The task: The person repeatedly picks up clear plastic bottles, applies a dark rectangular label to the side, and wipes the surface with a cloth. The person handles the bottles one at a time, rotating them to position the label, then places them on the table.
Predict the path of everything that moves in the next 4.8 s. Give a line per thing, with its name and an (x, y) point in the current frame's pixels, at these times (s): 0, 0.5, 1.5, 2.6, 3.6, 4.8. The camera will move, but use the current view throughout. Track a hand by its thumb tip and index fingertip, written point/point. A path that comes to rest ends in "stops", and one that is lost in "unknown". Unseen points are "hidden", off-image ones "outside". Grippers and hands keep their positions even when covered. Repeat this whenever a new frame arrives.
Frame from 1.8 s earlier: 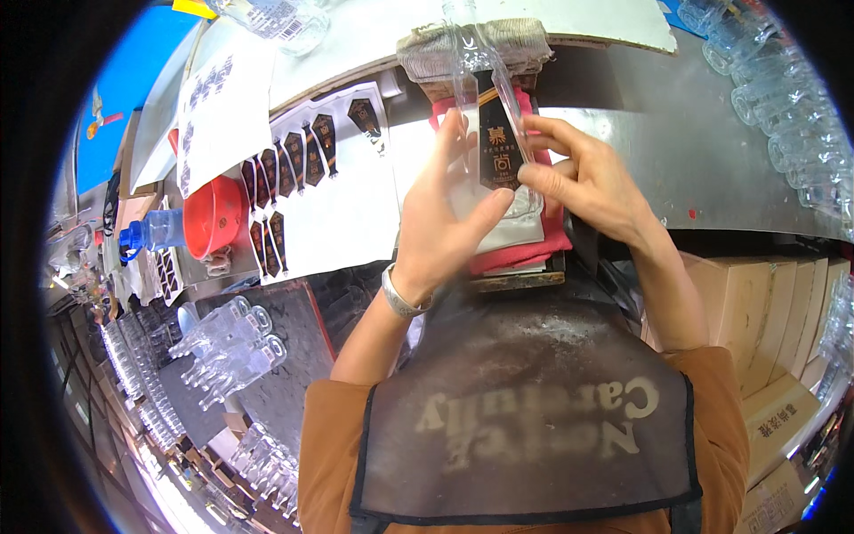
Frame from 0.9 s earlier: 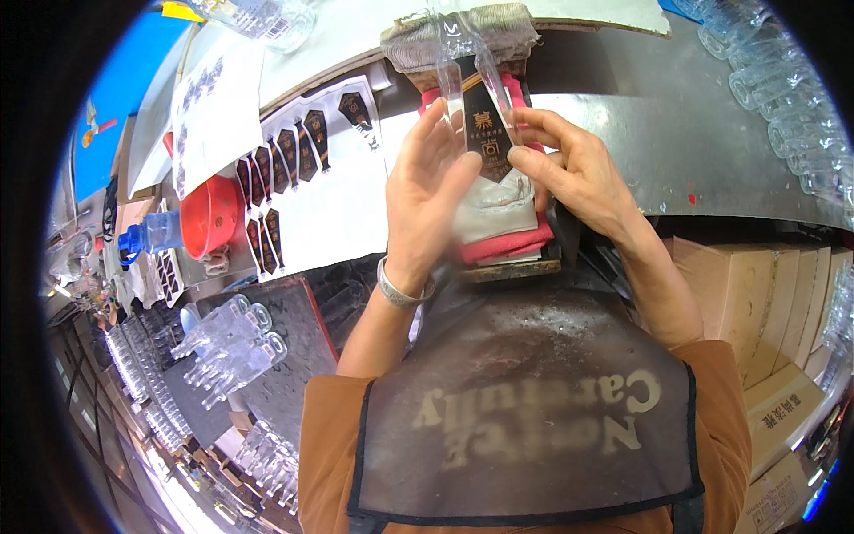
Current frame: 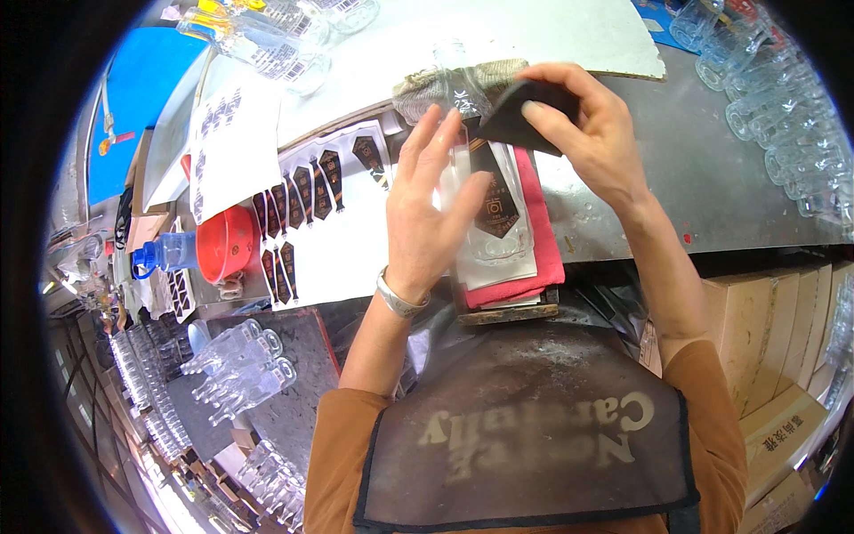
black rubber squeegee: (526, 115) (487, 71) (494, 78) (516, 96) (504, 142) (567, 198)
left hand: (483, 178)/(453, 116) (487, 181)/(424, 105) (486, 177)/(423, 104) (485, 178)/(459, 119) (519, 269)/(441, 161) (463, 118)/(446, 112)
right hand: (531, 108)/(520, 78) (495, 67)/(475, 42) (500, 71)/(496, 42) (522, 85)/(520, 60) (518, 145)/(496, 135) (530, 113)/(513, 142)

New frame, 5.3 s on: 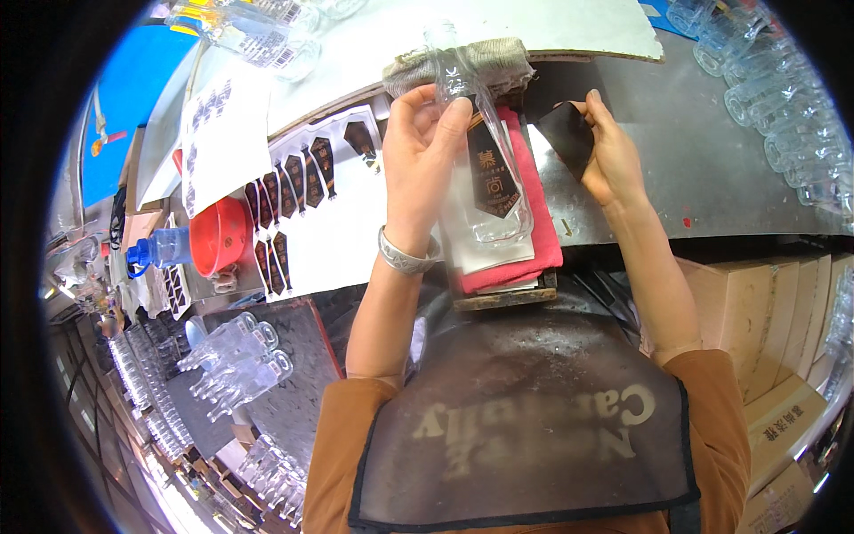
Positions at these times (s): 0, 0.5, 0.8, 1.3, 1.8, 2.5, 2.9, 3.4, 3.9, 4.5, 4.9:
black rubber squeegee: (566, 138) (475, 64) (471, 85) (530, 89) (521, 96) (526, 155) (527, 193) (476, 50) (461, 184) hidden hidden
left hand: (463, 101)/(442, 92) (406, 122)/(409, 111) (414, 144)/(403, 121) (474, 167)/(439, 98) (486, 178)/(449, 105) (494, 242)/(418, 151) (489, 239)/(435, 156) (485, 243)/(430, 154) (489, 244)/(420, 160) (522, 245)/(437, 141) (463, 215)/(391, 139)
right hand: (596, 90)/(562, 101) (482, 59)/(452, 31) (481, 86)/(445, 71) (543, 95)/(523, 61) (533, 84)/(519, 60) (522, 225)/(489, 219) (554, 211)/(542, 193) (485, 44)/(462, 13) (478, 180)/(450, 167) (557, 156)/(528, 174) (557, 204)/(553, 166)

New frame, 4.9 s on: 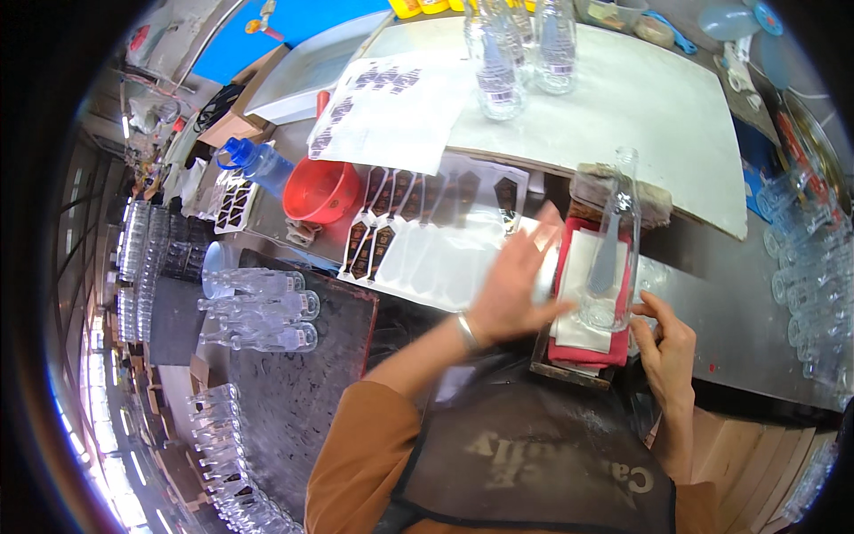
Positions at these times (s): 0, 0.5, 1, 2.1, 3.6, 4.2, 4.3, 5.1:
transparent barcode label: (402, 80) (406, 85) (418, 85) (408, 118) (470, 147) (629, 273) (629, 271) (620, 272)
left hand: (569, 301)/(559, 219) (441, 110)/(415, 90) (448, 109)/(421, 96) (443, 148)/(406, 117) (461, 160)/(461, 148) (593, 310)/(618, 277) (593, 299)/(618, 266) (592, 286)/(606, 237)
right hand: (637, 321)/(645, 293) (645, 313)/(650, 294) (642, 327)/(647, 310) (632, 328)/(637, 312) (604, 335)/(627, 290) (598, 332)/(625, 285) (598, 332)/(626, 286) (617, 283)/(623, 248)

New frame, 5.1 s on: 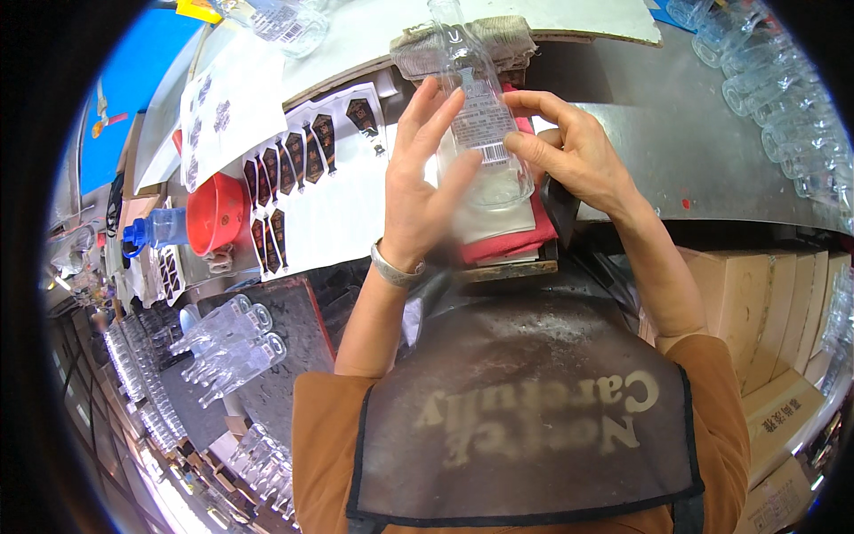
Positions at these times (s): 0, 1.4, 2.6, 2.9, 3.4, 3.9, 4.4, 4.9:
clear bottle with dark tie label: (480, 120) (481, 119) (472, 106) (471, 117) (483, 121) (481, 127) outside outside
black rubber squeegee: hidden (532, 59) (452, 195) (502, 200) (527, 236) (551, 272) (667, 128) (748, 34)
transparent barcode label: (483, 127) (485, 129) (477, 130) (476, 136) (488, 132) (488, 156) outside outside
left hand: (478, 158)/(463, 96) (484, 158)/(466, 96) (495, 218)/(441, 128) (480, 218)/(444, 132) (403, 57)/(381, 15) (450, 35)/(416, 1) unknown
right hand: (507, 142)/(504, 100) (532, 66)/(523, 40) (493, 157)/(478, 143) (533, 188)/(521, 171) (467, 74)/(464, 61) (547, 262)/(537, 245) (680, 102)/(662, 98) unknown

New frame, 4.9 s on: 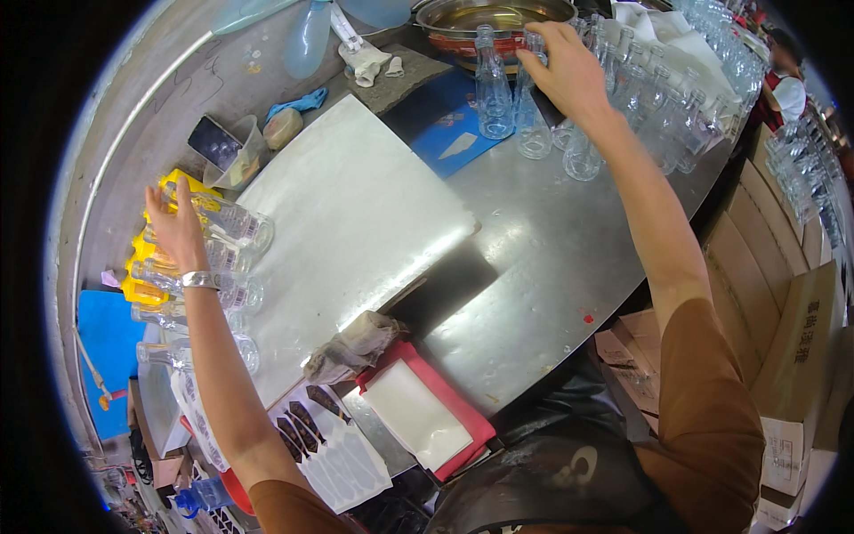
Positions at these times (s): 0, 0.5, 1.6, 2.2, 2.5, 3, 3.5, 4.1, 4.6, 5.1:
black rubber squeegee: (546, 105) (596, 211) (556, 129) (531, 289) (536, 308) (541, 361) hidden hidden hidden (472, 413)
clear bottle: (532, 100) (483, 199) (385, 389) (401, 362) (400, 362) (404, 353) (412, 347) (411, 351) (408, 355) (406, 359)
bunch of clear bottles: hidden hidden (514, 144) (465, 314) stops
dark tie-shaped label: (324, 399) (324, 399) (324, 399) (324, 399) (324, 399) (324, 399) (351, 452) (364, 474) (368, 410) (398, 415)
left hand: (179, 181)/(152, 186) (491, 292)/(420, 186) (412, 415)/(376, 386) (444, 435)/(378, 401) (440, 437)/(389, 409) (382, 427)/(352, 411) (359, 461)/(333, 450) (388, 478)/(383, 472) (391, 421)/(387, 413) (405, 420)/(389, 401)
right hand: (523, 56)/(529, 41) (472, 71)/(466, 54) (512, 90)/(514, 81) (459, 251)/(460, 241) (468, 270)/(427, 251) (488, 308)/(460, 271) (463, 427)/(423, 384) (464, 422)/(428, 380) (459, 427)/(426, 382) (402, 387)/(394, 355)

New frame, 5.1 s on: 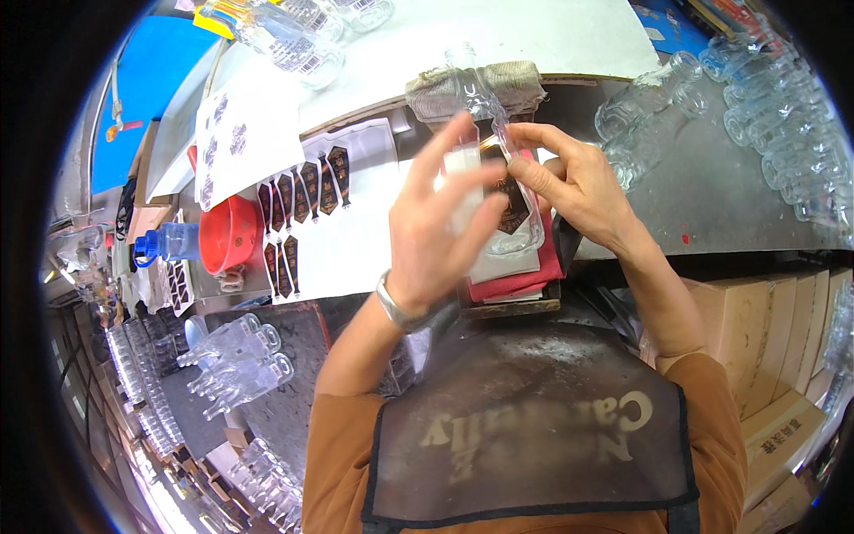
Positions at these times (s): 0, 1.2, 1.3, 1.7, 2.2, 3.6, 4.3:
black rubber squeegee: (564, 240) hidden hidden hidden hidden (495, 78) (532, 148)
left hand: (495, 201)/(498, 164) (485, 201)/(454, 141) (488, 204)/(454, 142) (494, 206)/(454, 141) (494, 205)/(453, 143) (500, 206)/(456, 144) (519, 261)/(451, 166)
right hand: (513, 163)/(512, 132) (524, 203)/(522, 171) (521, 202)/(521, 172) (524, 204)/(519, 173) (523, 205)/(519, 177) (502, 70)/(477, 50) (542, 165)/(521, 137)

